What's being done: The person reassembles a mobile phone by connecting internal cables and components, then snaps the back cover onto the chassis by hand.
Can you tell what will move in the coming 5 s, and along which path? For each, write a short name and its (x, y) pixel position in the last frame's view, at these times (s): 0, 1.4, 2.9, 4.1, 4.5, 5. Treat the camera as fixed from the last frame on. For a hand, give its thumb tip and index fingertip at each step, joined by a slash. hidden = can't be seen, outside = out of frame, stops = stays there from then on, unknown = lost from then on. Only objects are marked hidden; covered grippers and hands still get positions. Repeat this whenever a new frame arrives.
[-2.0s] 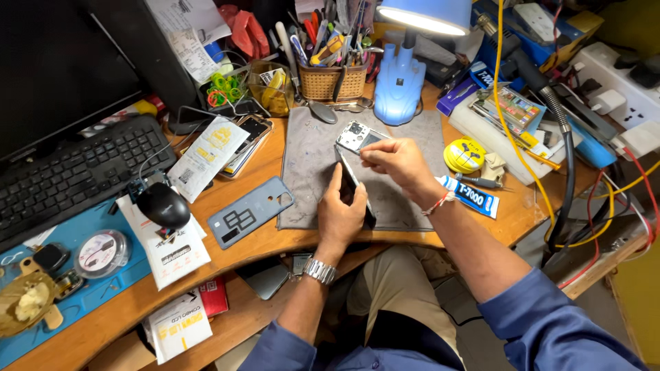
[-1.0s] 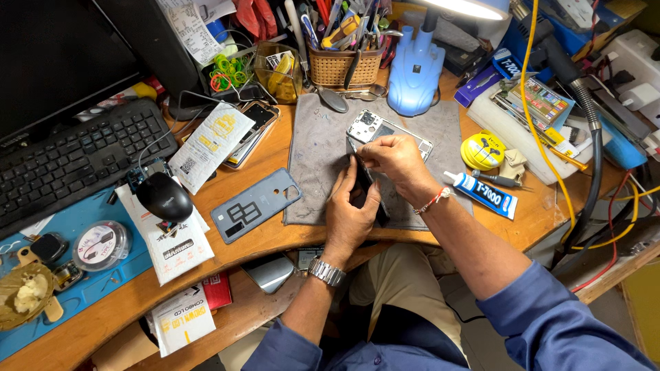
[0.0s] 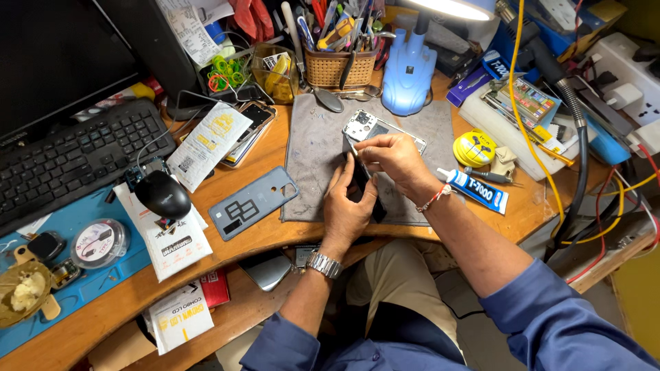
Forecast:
phone body with black screen and exposed battery: (362, 177) (361, 177) (346, 189) (348, 200) stops
white phone midframe with blue rim: (385, 133) (385, 133) (385, 133) (355, 173) stops
left hand: (376, 180)/(351, 151) (378, 178)/(352, 151) (345, 195)/(337, 180) (332, 178)/(319, 150) stops
right hand: (363, 152)/(358, 149) (364, 156)/(358, 151) (423, 142)/(426, 128) (364, 157)/(364, 154) (323, 112)/(325, 109) (324, 115)/(326, 117)

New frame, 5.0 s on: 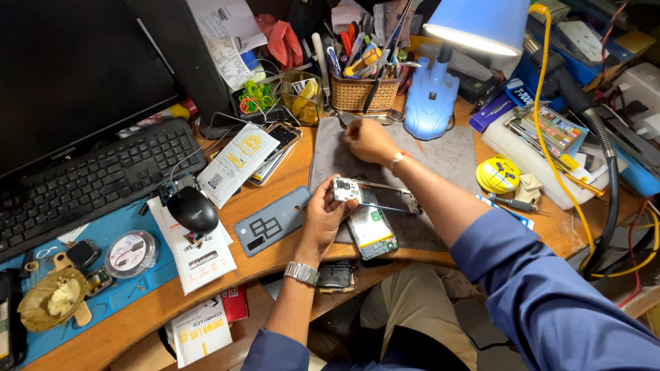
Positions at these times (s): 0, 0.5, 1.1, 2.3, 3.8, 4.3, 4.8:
right hand: (347, 139)/(349, 140) (364, 184)/(363, 177) (363, 186)/(362, 171) (361, 186)/(357, 170) (364, 185)/(362, 184) stops

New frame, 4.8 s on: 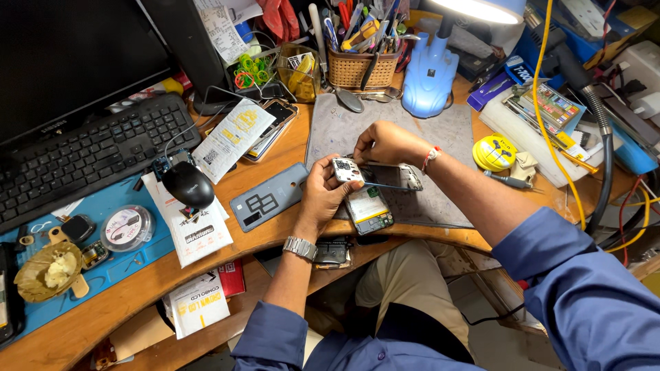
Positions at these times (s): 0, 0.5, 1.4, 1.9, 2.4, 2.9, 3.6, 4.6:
right hand: (360, 161)/(359, 158) (361, 158)/(359, 155) (344, 113)/(344, 116) (344, 117)/(341, 115) (351, 147)/(352, 146) (356, 161)/(355, 159) stops

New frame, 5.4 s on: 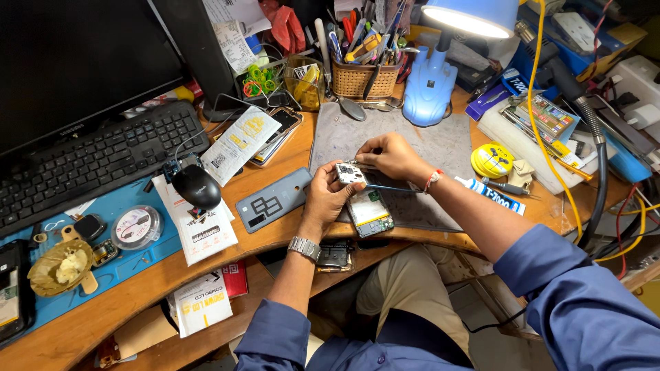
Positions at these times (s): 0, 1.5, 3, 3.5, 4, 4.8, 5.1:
phone body with black screen and exposed battery: (367, 204) (367, 204) (371, 209) (442, 251) (421, 145) (378, 160) (377, 162)
left hand: (360, 185)/(343, 163) (361, 185)/(343, 163) (352, 181)/(341, 163) (347, 176)/(339, 163) stops
right hand: (359, 159)/(359, 159) (361, 163)/(362, 162) (367, 235)/(396, 198) (462, 293)/(452, 231) (434, 151)/(415, 131) (395, 169)/(380, 148) (396, 171)/(379, 150)

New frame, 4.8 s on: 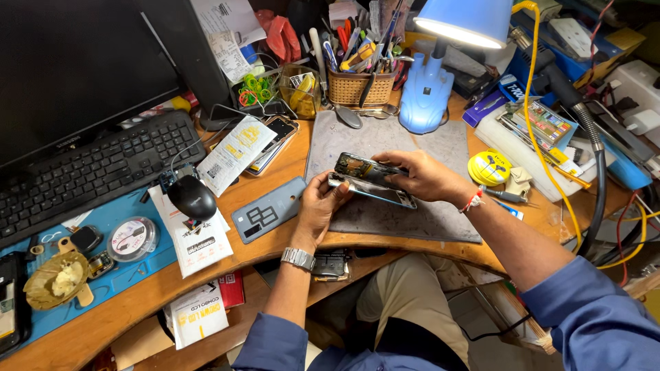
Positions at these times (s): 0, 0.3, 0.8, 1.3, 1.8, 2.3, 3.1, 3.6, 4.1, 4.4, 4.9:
phone body with black screen and exposed battery: (372, 171) (372, 173) (371, 169) (370, 177) (365, 184) (366, 188) (384, 173) (385, 176) (381, 168) (387, 165) (403, 172)
white phone midframe with blue rim: (372, 192) (373, 192) (373, 191) (372, 192) (367, 189) (367, 190) (384, 174) (385, 176) (381, 168) (387, 165) (404, 172)
left hand: (344, 185)/(338, 171) (344, 185)/(339, 171) (345, 186)/(338, 171) (345, 186)/(339, 172) (343, 183)/(339, 173) (344, 180)/(340, 175) (341, 154)/(345, 162) (354, 154)/(351, 160) (365, 163)/(362, 167) (376, 170)/(375, 177) (406, 186)/(400, 191)
right hand: (389, 180)/(374, 159) (390, 182)/(373, 161) (387, 179)/(372, 157) (385, 186)/(369, 164) (379, 192)/(363, 178) (373, 202)/(365, 183) (396, 160)/(385, 161) (374, 134)/(372, 146) (389, 146)/(385, 156) (402, 150)/(393, 152) (418, 160)/(406, 163)

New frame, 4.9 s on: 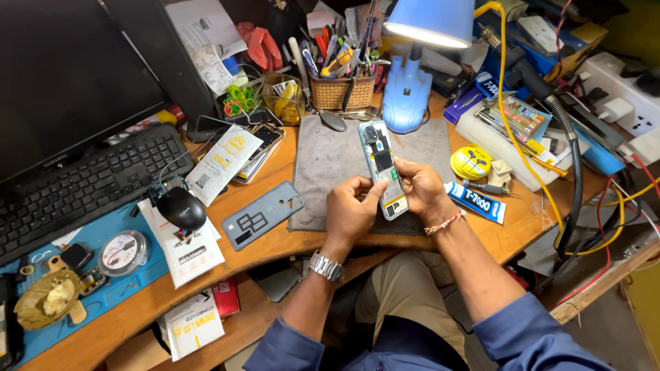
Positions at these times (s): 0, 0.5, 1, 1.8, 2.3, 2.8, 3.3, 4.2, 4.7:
phone body with black screen and exposed battery: (383, 170) (369, 161) (376, 190) (371, 187) (369, 187) (373, 179) stops
white phone midframe with blue rim: (383, 170) (369, 161) (378, 182) (372, 180) (370, 180) (375, 172) stops
left hand: (383, 182)/(379, 188) (381, 176)/(374, 180) (354, 174)/(348, 164) (352, 177)/(345, 168) (352, 178)/(343, 162) (340, 185)/(334, 169) (333, 182)/(336, 175) stops
right hand: (396, 158)/(385, 161) (388, 199)/(378, 170) (400, 179)/(368, 199) (378, 175)/(366, 196) (377, 174)/(367, 193) (389, 167)/(370, 187) (387, 172)/(370, 191) (385, 169)/(368, 187) (385, 168)/(367, 186)

